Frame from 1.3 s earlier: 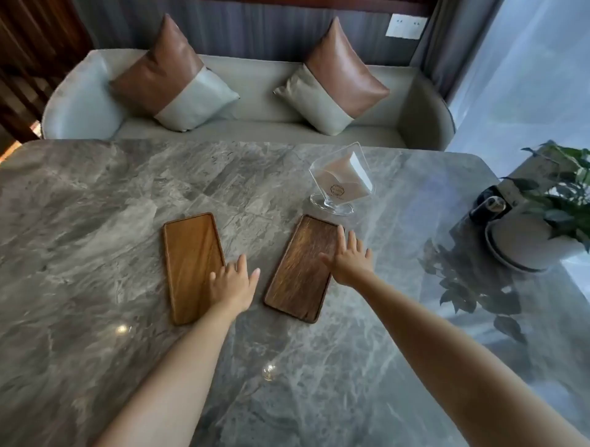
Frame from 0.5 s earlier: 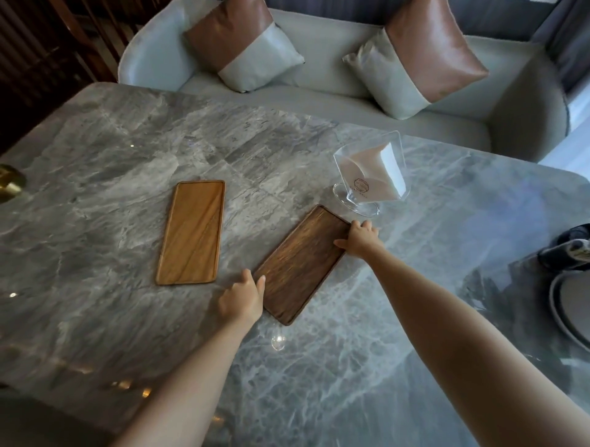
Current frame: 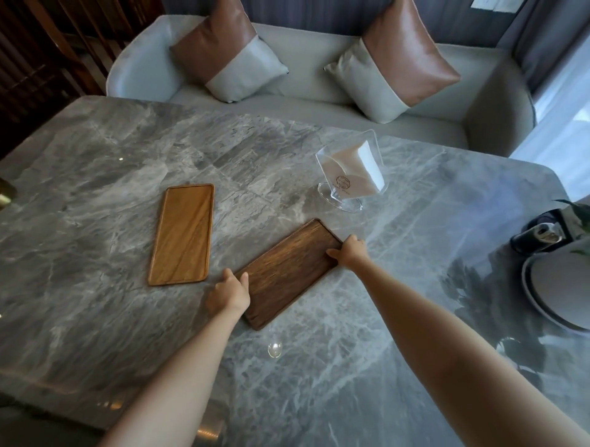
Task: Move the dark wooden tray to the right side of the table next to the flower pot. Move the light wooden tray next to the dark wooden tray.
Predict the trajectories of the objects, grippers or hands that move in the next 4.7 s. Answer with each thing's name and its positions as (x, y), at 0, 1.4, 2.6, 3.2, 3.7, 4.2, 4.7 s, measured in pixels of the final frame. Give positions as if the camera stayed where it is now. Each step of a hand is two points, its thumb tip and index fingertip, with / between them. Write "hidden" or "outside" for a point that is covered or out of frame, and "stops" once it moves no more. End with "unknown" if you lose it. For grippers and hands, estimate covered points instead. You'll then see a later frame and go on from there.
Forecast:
dark wooden tray: (287, 274) (476, 309) (496, 300) (494, 295) stops
left hand: (241, 271)/(227, 277) (476, 247)/(468, 228) (492, 257)/(499, 234) (416, 235)/(423, 205) (242, 200)/(241, 173) (160, 202)/(158, 180) (179, 191)/(176, 179)
right hand: (328, 249)/(347, 244) (495, 375)/(506, 385) (510, 353)/(518, 369) (484, 266)/(540, 253) (290, 209)/(320, 176) (188, 229)/(212, 199) (195, 256)/(218, 257)

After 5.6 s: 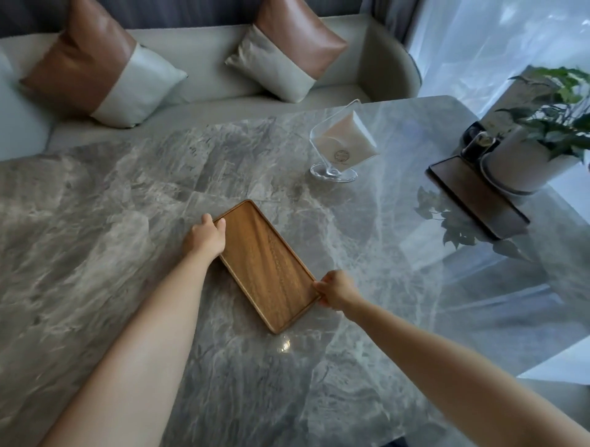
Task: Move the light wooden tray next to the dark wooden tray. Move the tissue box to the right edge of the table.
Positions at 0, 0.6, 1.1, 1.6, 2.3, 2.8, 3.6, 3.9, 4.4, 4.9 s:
light wooden tray: (264, 265) (387, 239) (439, 228) (440, 217) (443, 212) stops
clear acrylic tissue holder: (343, 144) (343, 144) (343, 144) (343, 144) (343, 144) (343, 144) (342, 145) (344, 147) (374, 174) (492, 172)
left hand: (218, 218)/(204, 224) (345, 193)/(326, 194) (405, 188)/(382, 189) (406, 179)/(385, 179) (411, 178)/(390, 173) (393, 170)/(378, 156) (332, 155)/(311, 111) (339, 151)/(324, 116) (374, 176)/(357, 151) (500, 176)/(480, 141)
right hand: (316, 282)/(321, 291) (440, 258)/(448, 267) (492, 247)/(494, 257) (494, 238)/(492, 242) (499, 234)/(495, 234) (445, 173)/(450, 159) (361, 154)/(370, 113) (363, 151)/(367, 123) (395, 184)/(399, 152) (520, 188)/(530, 152)

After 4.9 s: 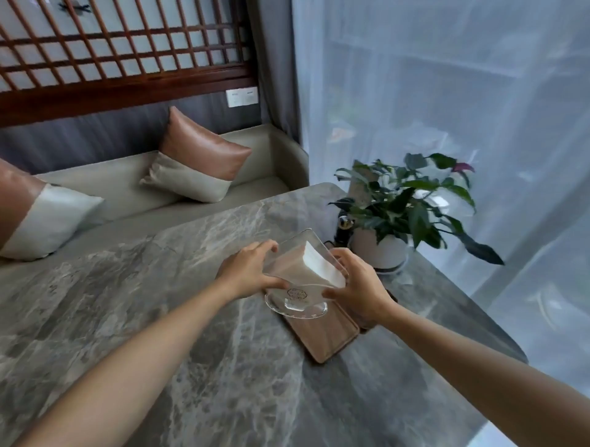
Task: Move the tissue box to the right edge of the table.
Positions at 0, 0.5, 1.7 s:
clear acrylic tissue holder: (302, 276) (448, 295) (499, 310)
left hand: (293, 285)/(279, 249) (444, 300)/(429, 260) (490, 301)/(497, 266)
right hand: (319, 293)/(326, 252) (478, 320)/(490, 280) (523, 335)/(546, 310)

